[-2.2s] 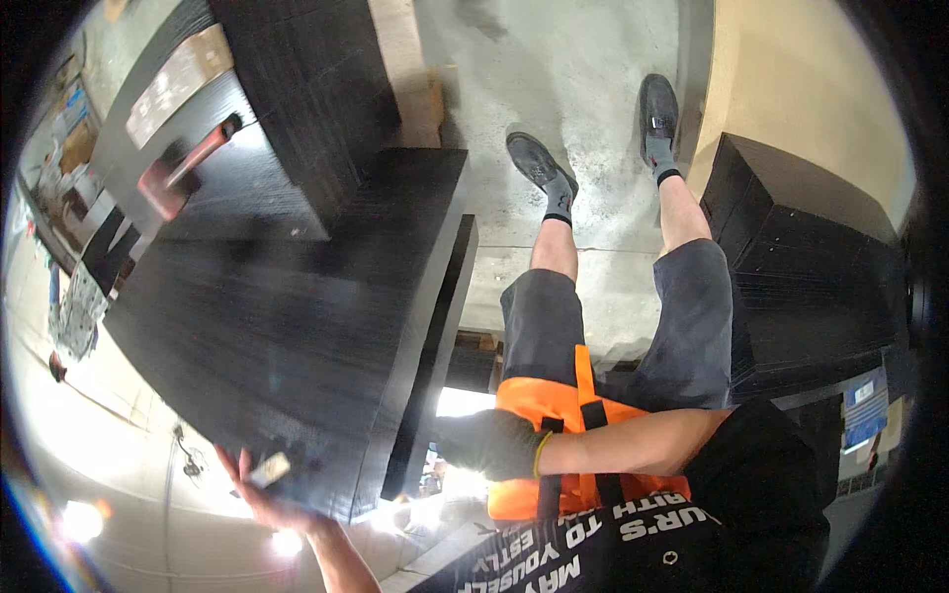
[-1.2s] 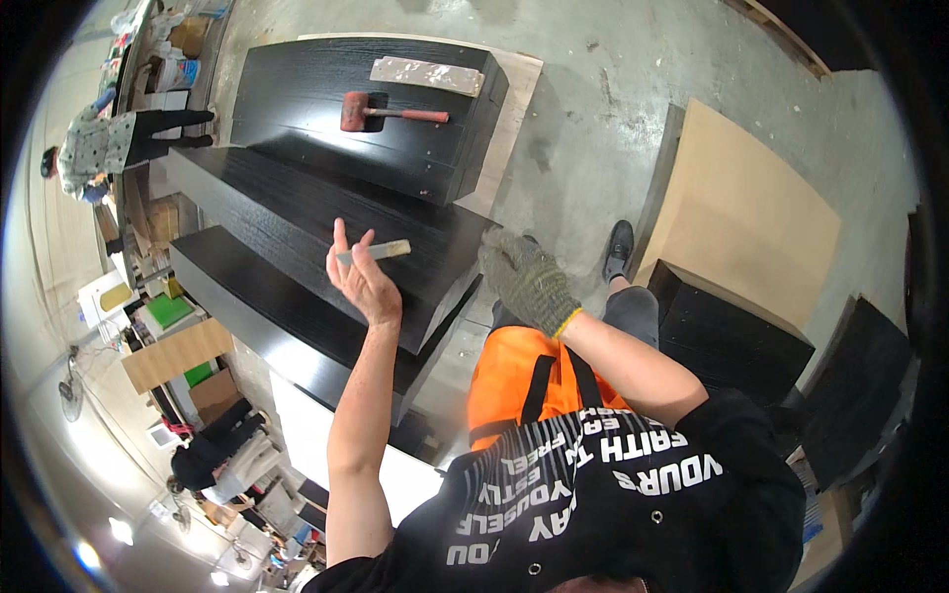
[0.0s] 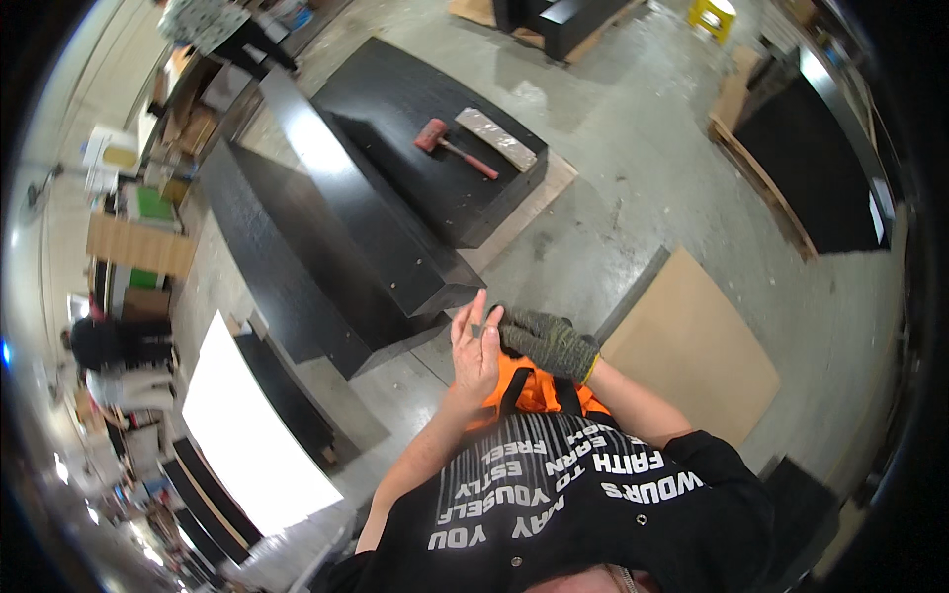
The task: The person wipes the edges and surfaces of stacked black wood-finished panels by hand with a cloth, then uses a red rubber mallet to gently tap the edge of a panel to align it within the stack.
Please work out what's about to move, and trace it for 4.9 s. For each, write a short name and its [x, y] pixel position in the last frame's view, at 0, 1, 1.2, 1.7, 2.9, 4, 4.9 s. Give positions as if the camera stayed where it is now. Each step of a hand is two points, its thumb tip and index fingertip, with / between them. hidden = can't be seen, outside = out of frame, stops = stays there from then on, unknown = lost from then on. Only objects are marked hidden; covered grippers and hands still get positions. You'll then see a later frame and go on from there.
flat metal scraper blade: [486, 331] [538, 337] [535, 319] [530, 296] [479, 281] [481, 278] [493, 284]
left hand: [493, 330]/[500, 312] [423, 333]/[428, 336] [425, 319]/[432, 324] [435, 291]/[445, 286] [440, 293]/[446, 297] [451, 315]/[454, 314] [458, 326]/[454, 315]
right hand: [511, 348]/[501, 329] [530, 351]/[527, 347] [530, 330]/[529, 327] [526, 312]/[529, 307] [478, 298]/[475, 286] [477, 298]/[478, 288] [469, 302]/[488, 285]

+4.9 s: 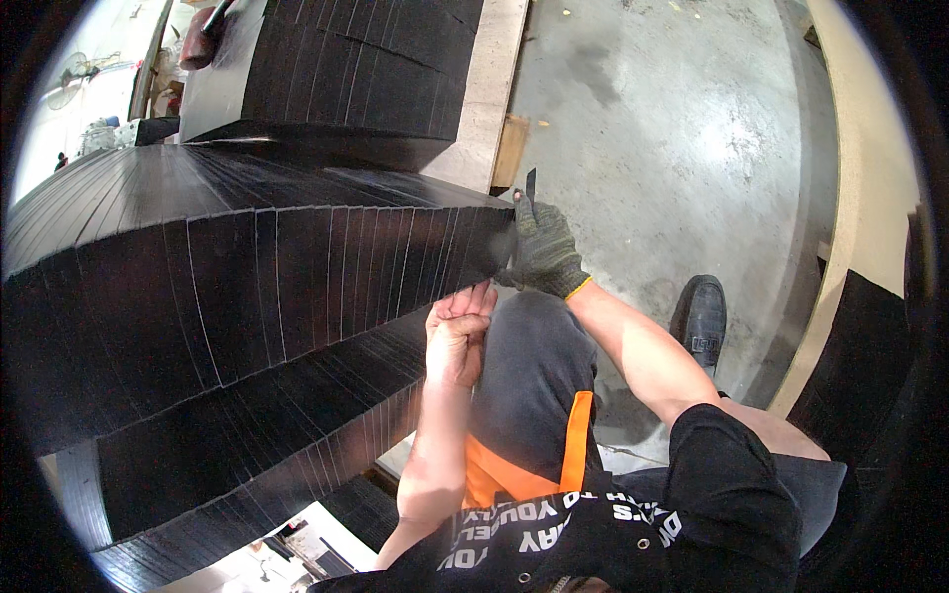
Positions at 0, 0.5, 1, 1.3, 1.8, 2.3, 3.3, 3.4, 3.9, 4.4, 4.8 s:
flat metal scraper blade: [531, 187] [527, 190] [526, 189] [530, 172] [531, 150] [579, 128] [481, 291] [502, 298] [469, 291] [459, 267] [364, 244]
left hand: [488, 322]/[467, 300] [491, 300]/[490, 292] [484, 298]/[487, 286] [497, 286]/[485, 274] [508, 267]/[486, 248] [508, 266]/[479, 218] [505, 398]/[502, 361] [495, 431]/[494, 393] unknown
right hand: [500, 253]/[521, 195] [511, 236]/[518, 202] [506, 233]/[511, 202] [508, 229]/[519, 185] [513, 240]/[523, 165] [580, 162]/[569, 139] [521, 310]/[499, 275] [518, 308]/[517, 285] [500, 310]/[498, 287] [498, 285]/[496, 268] [428, 262]/[383, 238]

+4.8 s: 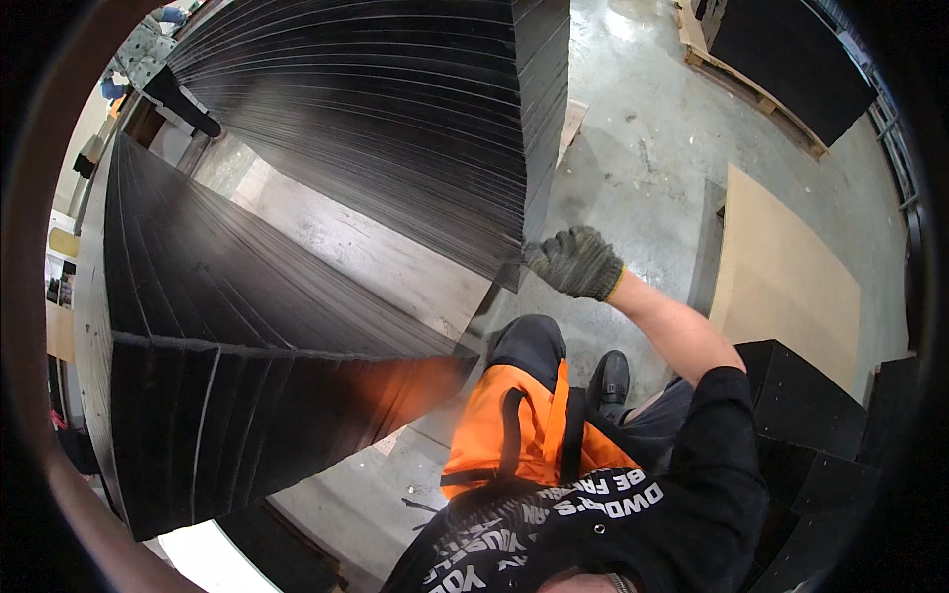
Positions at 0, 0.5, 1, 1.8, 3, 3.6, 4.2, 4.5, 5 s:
flat metal scraper blade: [515, 242] [528, 176] [517, 200] [498, 240] outside [499, 64] [480, 145] [508, 241] [510, 243]
right hand: [547, 259]/[533, 241] [568, 190]/[544, 170] [582, 61]/[557, 24] [549, 237]/[531, 219] [554, 93]/[534, 55] [562, 104]/[550, 66] [559, 160]/[537, 125] [546, 265]/[536, 246] [542, 264]/[528, 240]

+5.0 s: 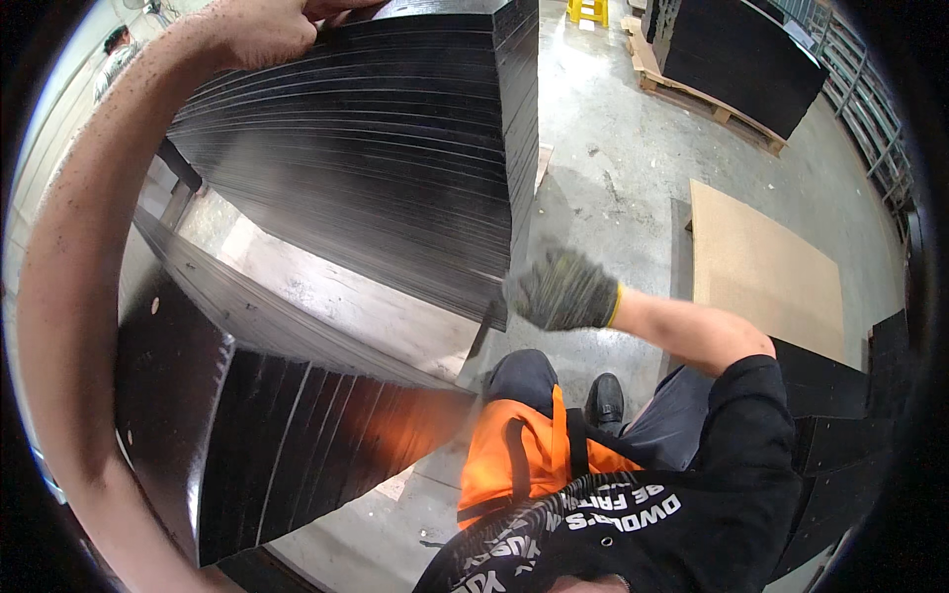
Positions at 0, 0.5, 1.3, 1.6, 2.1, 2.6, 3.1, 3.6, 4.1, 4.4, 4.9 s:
flat metal scraper blade: [497, 282] [491, 280] [498, 286] [501, 289] [500, 287] [493, 270] [485, 251] [492, 263] [497, 275] stops
left hand: [294, 43]/[380, 1] [305, 39]/outside [307, 49]/[386, 11] [306, 44]/[382, 5] [286, 51]/[379, 4] [263, 46]/[348, 2] [259, 65]/[352, 16] [270, 76]/[375, 21] [290, 63]/[379, 5] [312, 13]/outside [309, 11]/outside
right hand: [528, 297]/[513, 277] [527, 303]/[520, 289] [551, 172]/[536, 148] [538, 249]/[524, 226] [533, 272]/[529, 246] [523, 171]/[516, 143] [506, 222]/[516, 198] [517, 86]/[503, 51] [537, 0]/outside [538, 282]/[535, 271] [571, 119]/[554, 94]

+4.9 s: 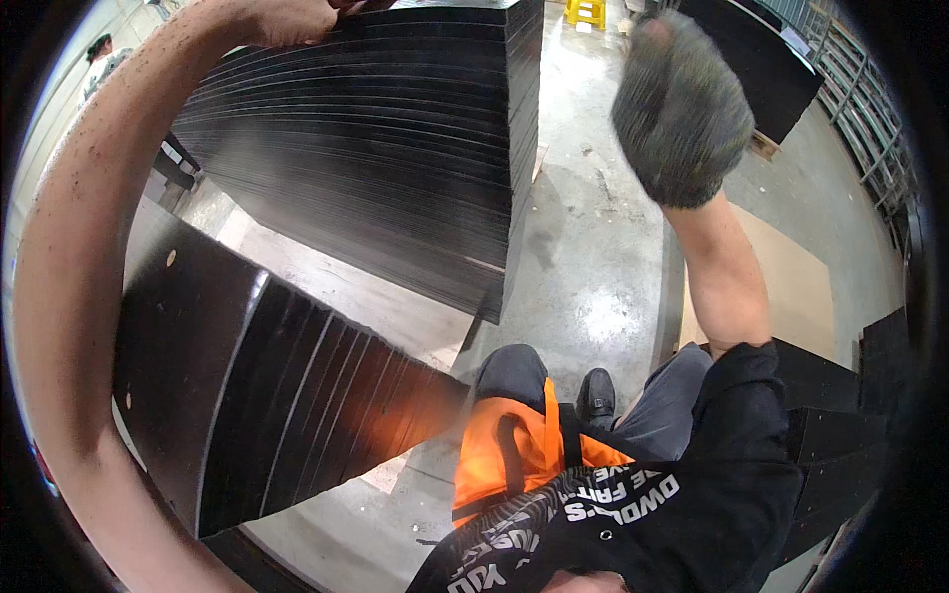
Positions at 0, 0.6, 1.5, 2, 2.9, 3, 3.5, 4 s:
flat metal scraper blade: [488, 277] [484, 273] [464, 98] hidden hidden hidden hidden hidden
left hand: [316, 26]/outside [325, 47]/[404, 2] [298, 48]/[377, 10] [301, 50]/[383, 10] [299, 59]/[400, 11] [273, 72]/[378, 16] [281, 67]/[376, 16] [283, 62]/[369, 14]
right hand: [563, 136]/[549, 112] [519, 296]/[511, 282] [535, 187]/[511, 157] [520, 228]/[506, 207] [541, 132]/[517, 85] [529, 91]/[510, 46] [519, 174]/[523, 155] [501, 155]/[494, 132]

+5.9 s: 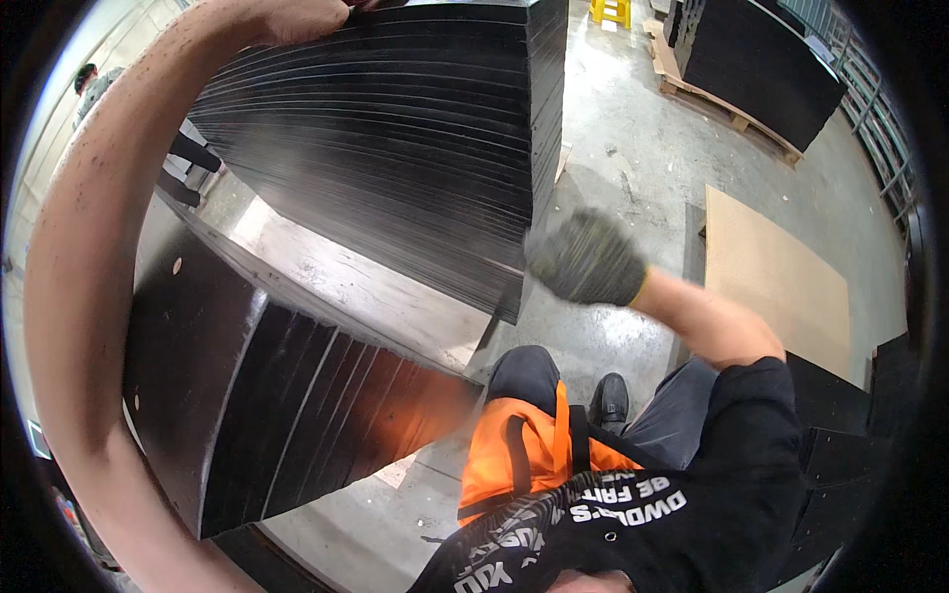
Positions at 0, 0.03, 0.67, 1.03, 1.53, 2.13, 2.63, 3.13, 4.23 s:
flat metal scraper blade: [504, 252] [505, 266] [514, 268] [508, 236] [482, 126] outside outside stops
left hand: [366, 25]/outside [364, 22]/outside [383, 27]/outside [385, 21]/outside [358, 0]/outside [337, 7]/outside [320, 29]/outside [307, 57]/[387, 11] [305, 52]/[386, 9]
right hand: [556, 255]/[541, 234] [550, 274]/[539, 257] [548, 296]/[538, 279] [557, 243]/[547, 222] [572, 126]/[560, 104] outside [486, 51]/outside [454, 141]/[418, 109] [514, 203]/[567, 138]

